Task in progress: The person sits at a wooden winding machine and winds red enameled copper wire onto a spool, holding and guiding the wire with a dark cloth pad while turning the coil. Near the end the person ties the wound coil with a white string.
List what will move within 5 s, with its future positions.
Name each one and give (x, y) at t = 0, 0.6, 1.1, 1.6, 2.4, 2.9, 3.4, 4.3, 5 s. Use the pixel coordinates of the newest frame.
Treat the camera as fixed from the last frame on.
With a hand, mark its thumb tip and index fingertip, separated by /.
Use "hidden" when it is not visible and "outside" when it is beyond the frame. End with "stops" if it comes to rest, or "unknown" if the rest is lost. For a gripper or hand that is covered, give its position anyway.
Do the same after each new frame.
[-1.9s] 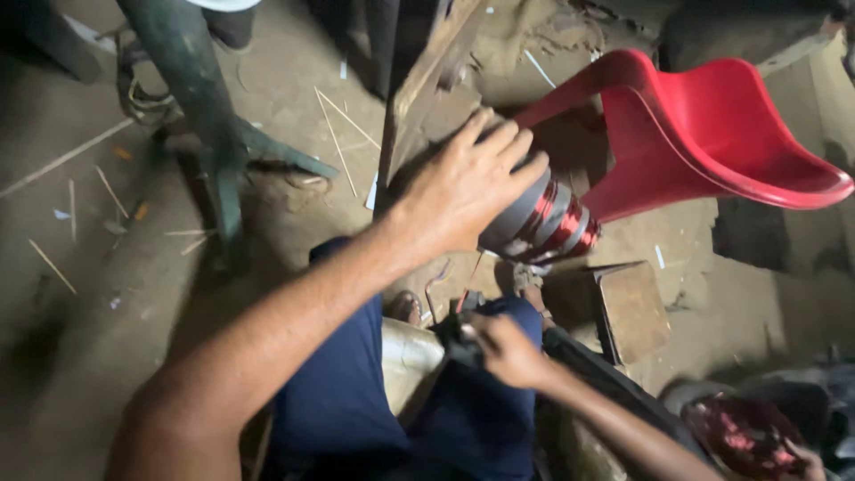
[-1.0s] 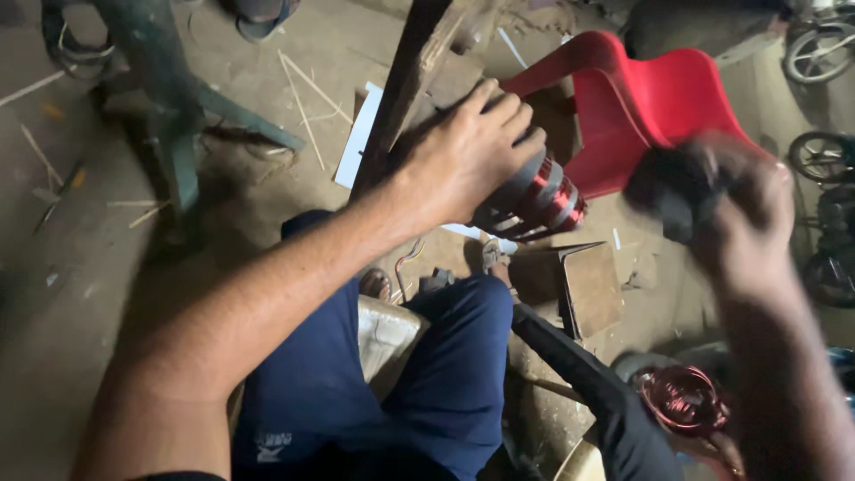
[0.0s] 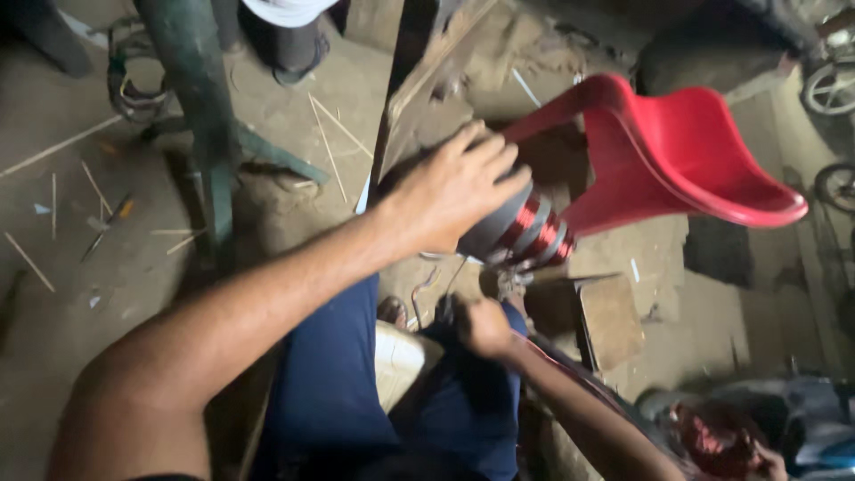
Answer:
wooden winding jig with stepped spool: (441, 180) (447, 193) (455, 186) (459, 171) (447, 175) (456, 184) (459, 163) (471, 158) (453, 146)
red copper wire coil: (538, 235) (543, 257) (551, 256) (553, 237) (548, 237) (545, 252) (547, 247) (556, 241) (525, 232)
dark cloth pad: (452, 318) (511, 253) (579, 179) (645, 199) (491, 284) (566, 188) (599, 164) (613, 228) (563, 187)
left hand: (459, 223)/(519, 168) (458, 245)/(525, 188) (471, 251)/(535, 191) (481, 230)/(536, 172) (477, 235)/(529, 175) (475, 236)/(533, 184) (476, 222)/(535, 175) (478, 223)/(541, 178) (468, 210)/(534, 167)
right hand: (465, 313)/(459, 292) (503, 240)/(497, 212) (584, 187)/(583, 167) (662, 206)/(652, 205) (497, 269)/(490, 252) (564, 214)/(571, 177) (613, 195)/(611, 177) (626, 246)/(620, 218) (579, 216)/(578, 183)

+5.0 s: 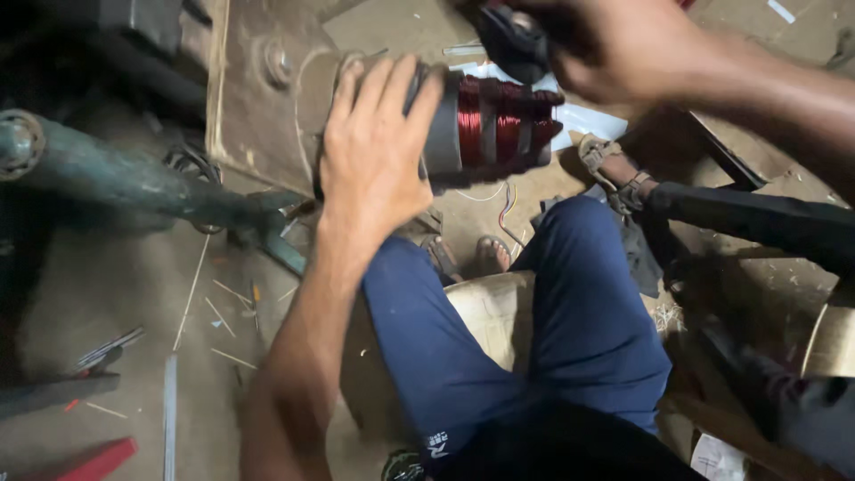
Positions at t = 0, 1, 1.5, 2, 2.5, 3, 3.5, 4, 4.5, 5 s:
wooden winding jig with stepped spool: (341, 114) (332, 116) (339, 138) (342, 66) (392, 48) (408, 41) (409, 45) (407, 51) (422, 90) (417, 103)
red copper wire coil: (506, 124) (500, 129) (523, 148) (500, 80) (524, 87) (545, 82) (551, 81) (553, 77) (580, 102) (586, 86)
dark cloth pad: (514, 40) (495, 254) (492, 248) (490, 242) (501, 238) (507, 236) (511, 235) (513, 236) outside (642, 200)
left hand: (415, 156)/(438, 63) (418, 162)/(430, 69) (420, 181)/(444, 95) (446, 122)/(443, 15) (466, 117)/(492, 12) (474, 117)/(506, 10) (481, 110)/(512, 7) (480, 113)/(507, 9) (482, 138)/(511, 37) (472, 144)/(484, 39)
right hand: (559, 59)/(528, 21) (514, 251)/(495, 245) (513, 196)/(495, 180) (503, 238)/(497, 221) (518, 238)/(511, 222) (525, 241)/(518, 221) (530, 236)/(520, 217) (532, 230)/(527, 213) outside (697, 189)/(637, 160)

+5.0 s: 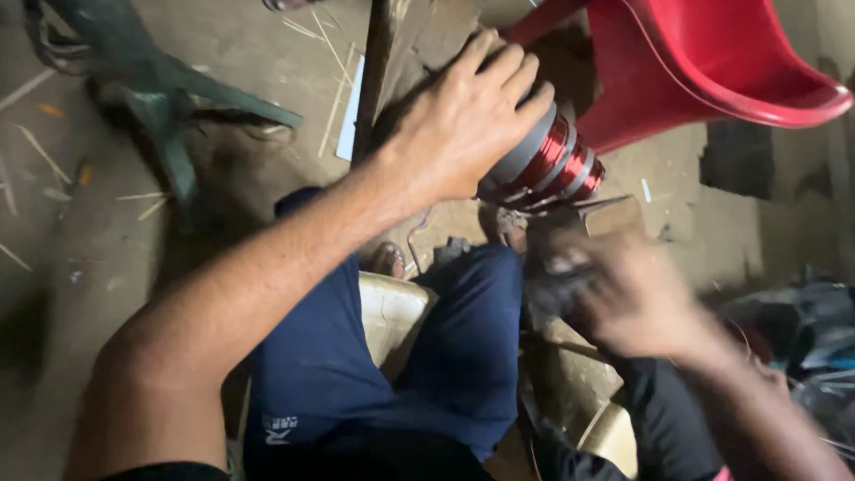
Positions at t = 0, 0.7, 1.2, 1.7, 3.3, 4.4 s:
wooden winding jig with stepped spool: (448, 94) (446, 101) (451, 87) (432, 90) (431, 95) (412, 96)
dark cloth pad: (557, 278) (679, 153) (534, 292) (441, 263) (638, 154) (444, 278)
left hand: (470, 160)/(538, 81) (492, 153)/(552, 93) (470, 149)/(536, 73) (461, 149)/(521, 74) (463, 155)/(527, 83) (449, 160)/(517, 80)
right hand: (598, 288)/(569, 245) (697, 172)/(695, 158) (573, 298)/(549, 264) (458, 255)/(449, 234) (647, 164)/(631, 145) (473, 284)/(463, 274)

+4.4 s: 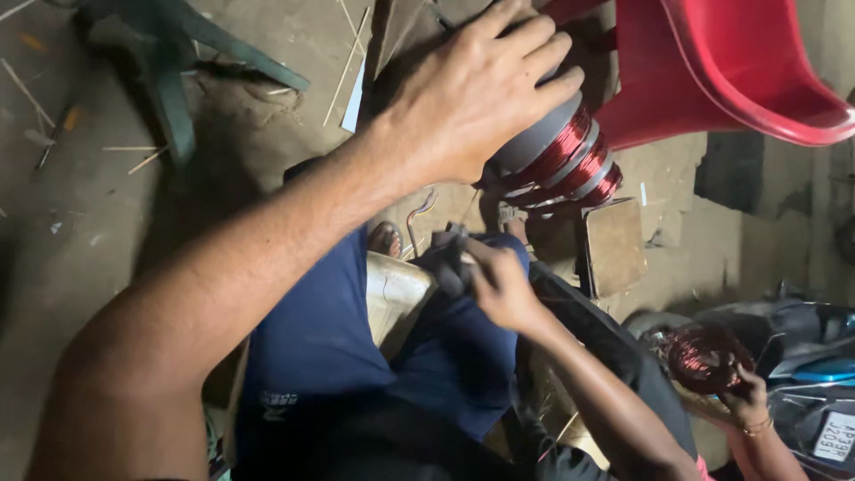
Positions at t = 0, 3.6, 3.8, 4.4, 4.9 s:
wooden winding jig with stepped spool: (454, 73) (457, 99) (468, 103) (454, 103) (494, 83)
red copper wire coil: (578, 166) (590, 162) (590, 176) (565, 192) (487, 245)
dark cloth pad: (450, 265) (471, 255) (700, 203) (521, 294) (487, 154)
left hand: (481, 145)/(567, 70) (499, 137)/(566, 68) (512, 143)/(564, 94) (500, 144)/(556, 100) (523, 182)/(591, 152)
right hand: (479, 274)/(470, 262) (489, 251)/(490, 222) (671, 217)/(669, 201) (544, 287)/(534, 250) (487, 185)/(481, 168)

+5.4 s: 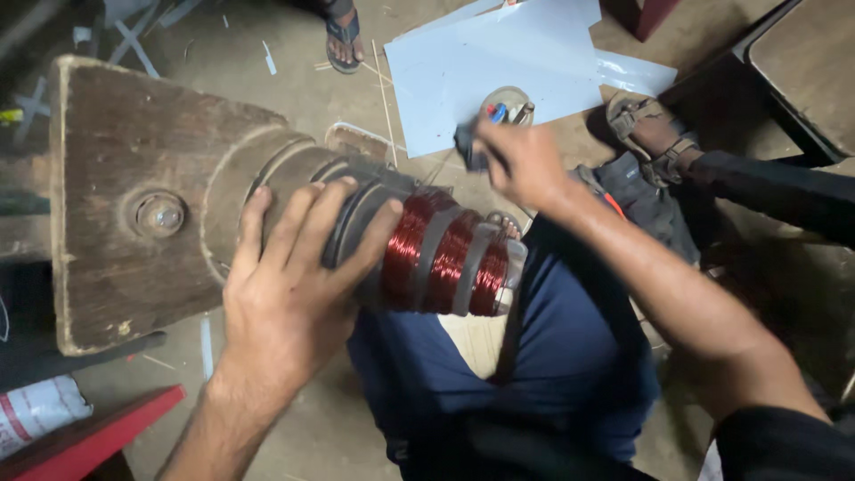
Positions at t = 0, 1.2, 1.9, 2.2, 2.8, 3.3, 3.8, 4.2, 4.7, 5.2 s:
wooden winding jig with stepped spool: (274, 200) (278, 151) (266, 160) (352, 318) (396, 333) (440, 325) (455, 338) (457, 338) (454, 337) (443, 332)
red copper wire coil: (449, 257) (482, 126) (501, 80) (483, 265) (420, 324) (471, 445) outside outside outside (502, 477)
dark cloth pad: (470, 144) (463, 209) (560, 200) (590, 297) (529, 345) hidden hidden hidden hidden hidden
left hand: (346, 273)/(395, 204) (391, 209)/(414, 89) (412, 267)/(351, 89) (422, 371)/(313, 299) (411, 367)/(328, 312) (338, 420)/(367, 374) (412, 460)/(423, 431) (413, 476)/(431, 427) (424, 478)/(418, 454) outside/(421, 458)
right hand: (486, 144)/(485, 135) (473, 195)/(463, 184) (578, 194)/(555, 159) (601, 305)/(585, 253) (528, 342)/(526, 299) (605, 458)/(592, 423) outside/(573, 436) outside/(579, 441) outside/(577, 435) (572, 476)/(564, 430)

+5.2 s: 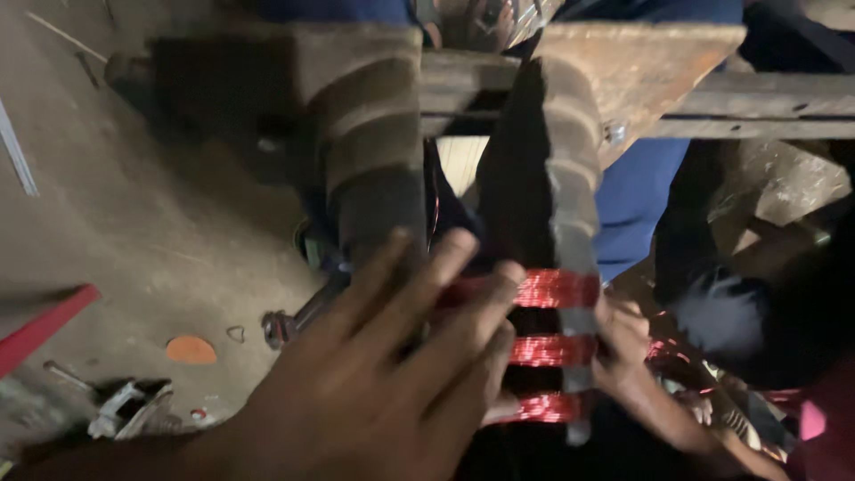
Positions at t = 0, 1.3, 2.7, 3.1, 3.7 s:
wooden winding jig with stepped spool: (481, 147) (461, 159) (493, 122) (472, 117) (409, 152)
red copper wire coil: (534, 347) (491, 322) (429, 219) (432, 242) hidden
left hand: (510, 445)/(489, 349) (483, 305)/(460, 292) (382, 169)/(402, 130) (374, 194)/(385, 167) (330, 206)/(330, 191)
right hand: (558, 327)/(576, 289) (551, 297)/(559, 250) (645, 403)/(634, 326) unknown

